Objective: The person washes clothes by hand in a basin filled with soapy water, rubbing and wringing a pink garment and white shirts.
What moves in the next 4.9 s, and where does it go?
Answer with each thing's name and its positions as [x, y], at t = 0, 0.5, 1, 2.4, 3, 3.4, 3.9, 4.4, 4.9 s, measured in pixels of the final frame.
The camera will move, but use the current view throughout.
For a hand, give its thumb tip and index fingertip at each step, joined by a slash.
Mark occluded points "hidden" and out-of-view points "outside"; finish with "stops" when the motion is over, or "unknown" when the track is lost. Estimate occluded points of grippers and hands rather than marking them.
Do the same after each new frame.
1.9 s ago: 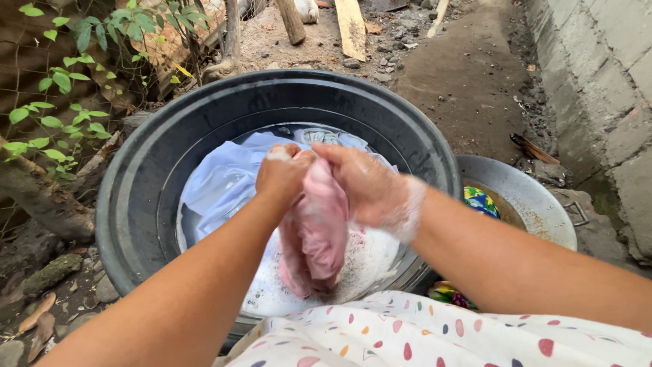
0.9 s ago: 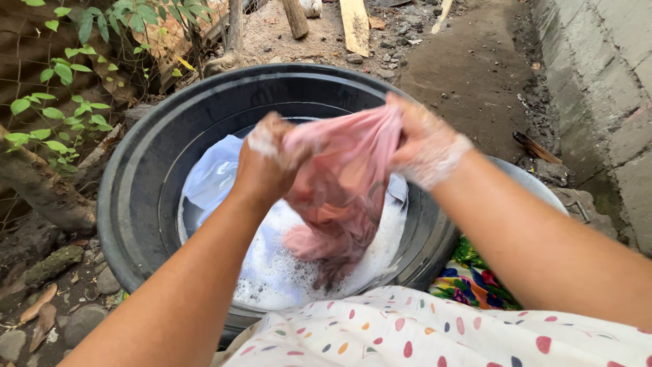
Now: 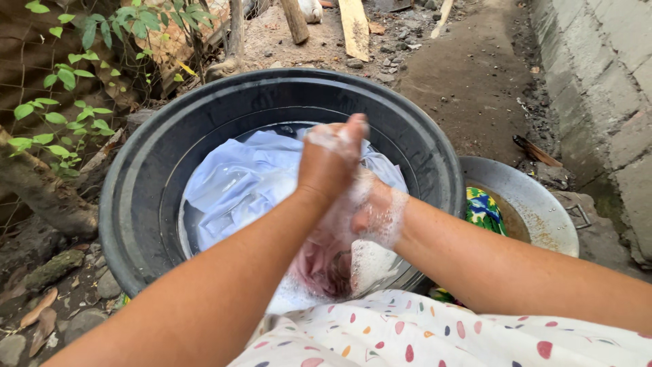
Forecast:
pink garment: [326, 250] [325, 237] [345, 195] [332, 231] [334, 225] [350, 163] [348, 208] [330, 246] [324, 249]
left hand: [361, 124]/[355, 135] [339, 135]/[336, 146] [337, 124]/[343, 148] [365, 116]/[360, 120] [385, 125]/[365, 137] [320, 119]/[329, 136] [376, 92]/[385, 92] [349, 113]/[350, 145] [346, 126]/[346, 149]
right hand: [303, 178]/[294, 197] [309, 176]/[295, 192] [354, 117]/[341, 130] [320, 143]/[317, 164] [317, 182]/[315, 205] [363, 88]/[349, 114] [383, 87]/[363, 102] [318, 140]/[306, 156] [306, 163]/[297, 179]

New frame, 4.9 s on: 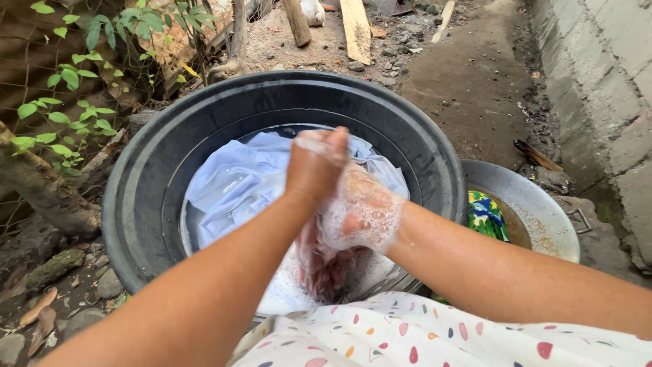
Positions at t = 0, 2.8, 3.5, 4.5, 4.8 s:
pink garment: [326, 250] [347, 251] [322, 209] [354, 235] [328, 226]
left hand: [348, 128]/[348, 151] [382, 149]/[374, 164] [317, 112]/[316, 132] [387, 117]/[375, 121] [335, 108]/[336, 138]
right hand: [308, 165]/[300, 181] [322, 270]/[330, 244] [321, 218]/[305, 219] [387, 104]/[371, 136] [321, 128]/[317, 153]

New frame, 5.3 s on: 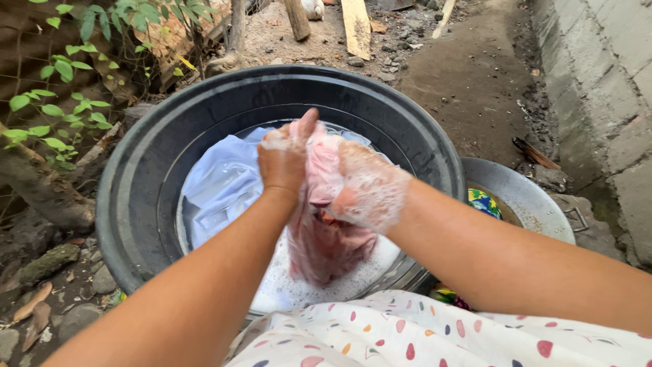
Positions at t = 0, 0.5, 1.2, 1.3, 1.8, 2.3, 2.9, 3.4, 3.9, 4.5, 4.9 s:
pink garment: [324, 214] [323, 227] [326, 192] [346, 174] [359, 238] [340, 243] [330, 223] [351, 181] [367, 169] [338, 233] [341, 238]
left hand: [313, 115]/[311, 130] [342, 98]/[340, 132] [308, 118]/[300, 139] [329, 139]/[311, 143] [396, 94]/[381, 125] [364, 112]/[369, 104] [342, 129]/[335, 139] [328, 78]/[341, 98] [356, 146]/[340, 144] [356, 94]/[351, 128] [375, 110]/[364, 135]
right hand: [317, 133]/[310, 155] [304, 163]/[291, 179] [353, 128]/[343, 142] [380, 91]/[366, 99] [391, 99]/[373, 125] [308, 137]/[310, 162] [308, 160]/[306, 174] [344, 104]/[333, 121] [413, 28]/[403, 51] [311, 157]/[295, 176] [311, 162]/[297, 183]

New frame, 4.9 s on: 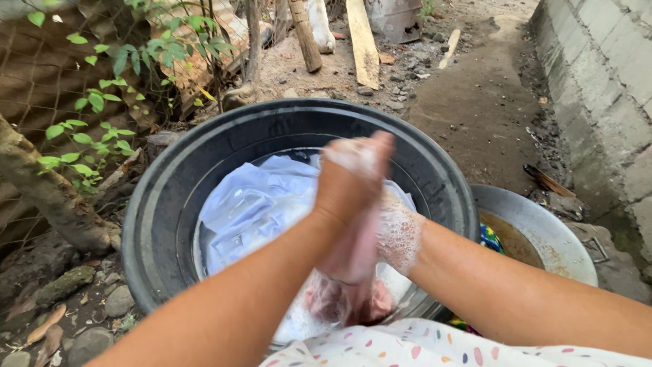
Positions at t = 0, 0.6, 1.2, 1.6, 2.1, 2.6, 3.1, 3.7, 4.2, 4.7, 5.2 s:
pink garment: [351, 260] [344, 260] [339, 248] [367, 208] [360, 218] [351, 268] [343, 271] [335, 235] [347, 217] [353, 268] [348, 276]
left hand: [384, 139]/[374, 161] [365, 152]/[359, 157] [328, 173]/[324, 182] [365, 110]/[372, 132] [370, 176]/[356, 167] [407, 134]/[396, 144] [385, 128]/[383, 159] [327, 140]/[337, 179] [348, 167]/[342, 168] [406, 140]/[403, 147] [388, 146]/[393, 146]
right hand: [323, 187]/[310, 206] [319, 201]/[308, 219] [336, 182]/[324, 196] [377, 123]/[356, 141] [386, 137]/[365, 143] [355, 141]/[334, 160] [326, 163]/[315, 178] [345, 139]/[338, 147] [388, 121]/[371, 148] [358, 159]/[337, 171] [336, 171]/[313, 175]

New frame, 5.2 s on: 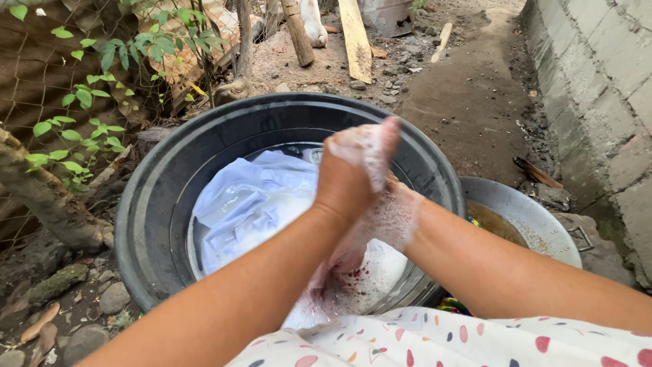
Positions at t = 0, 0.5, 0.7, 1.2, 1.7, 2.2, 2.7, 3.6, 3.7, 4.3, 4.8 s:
pink garment: [341, 260] [324, 213] [357, 144] [380, 206] [335, 224] [351, 187] [340, 216] [359, 189] [354, 205] [338, 259] [336, 272]
left hand: [379, 135]/[384, 135] [344, 83]/[343, 103] [344, 137]/[343, 140] [379, 113]/[373, 132] [317, 155]/[321, 160] [341, 143]/[341, 150] [344, 176]/[343, 172] [311, 179]/[296, 180] [330, 147]/[326, 144] [366, 160]/[364, 167] [365, 165]/[361, 174]
right hand: [329, 159]/[307, 164] [381, 104]/[346, 119] [428, 28]/[375, 57] [386, 105]/[370, 139] [327, 156]/[307, 182] [415, 123]/[340, 134] [401, 157]/[321, 177] [472, 89]/[395, 106] [425, 124]/[373, 136] [353, 173]/[336, 181] [342, 176]/[321, 191]

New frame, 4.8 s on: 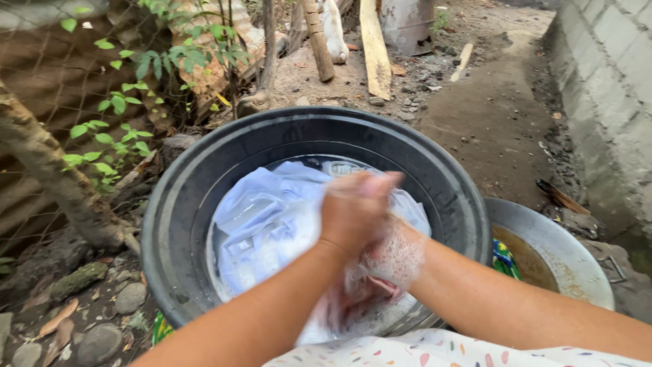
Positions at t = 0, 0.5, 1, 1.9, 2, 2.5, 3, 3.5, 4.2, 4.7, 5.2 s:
pink garment: [351, 285] [350, 272] [350, 265] [350, 254] [346, 253] [366, 231] [349, 262] [355, 266] [373, 222] [370, 217] [368, 260]
left hand: [386, 180]/[381, 189] [383, 175]/[384, 171] [367, 183]/[366, 185] [337, 173]/[334, 184] [323, 163]/[320, 177] [383, 178]/[367, 171] [364, 154]/[360, 163] [366, 167]/[368, 157] [355, 142]/[363, 143] [359, 196]/[349, 185] [410, 144]/[390, 168]
right hand: [361, 189]/[340, 203] [353, 196]/[332, 209] [359, 192]/[339, 203] [342, 219]/[325, 231] [344, 234]/[330, 243] [399, 160]/[382, 168] [342, 186]/[327, 195] [340, 188]/[328, 198] [368, 138]/[357, 152] [399, 126]/[385, 142] [364, 161]/[338, 178]

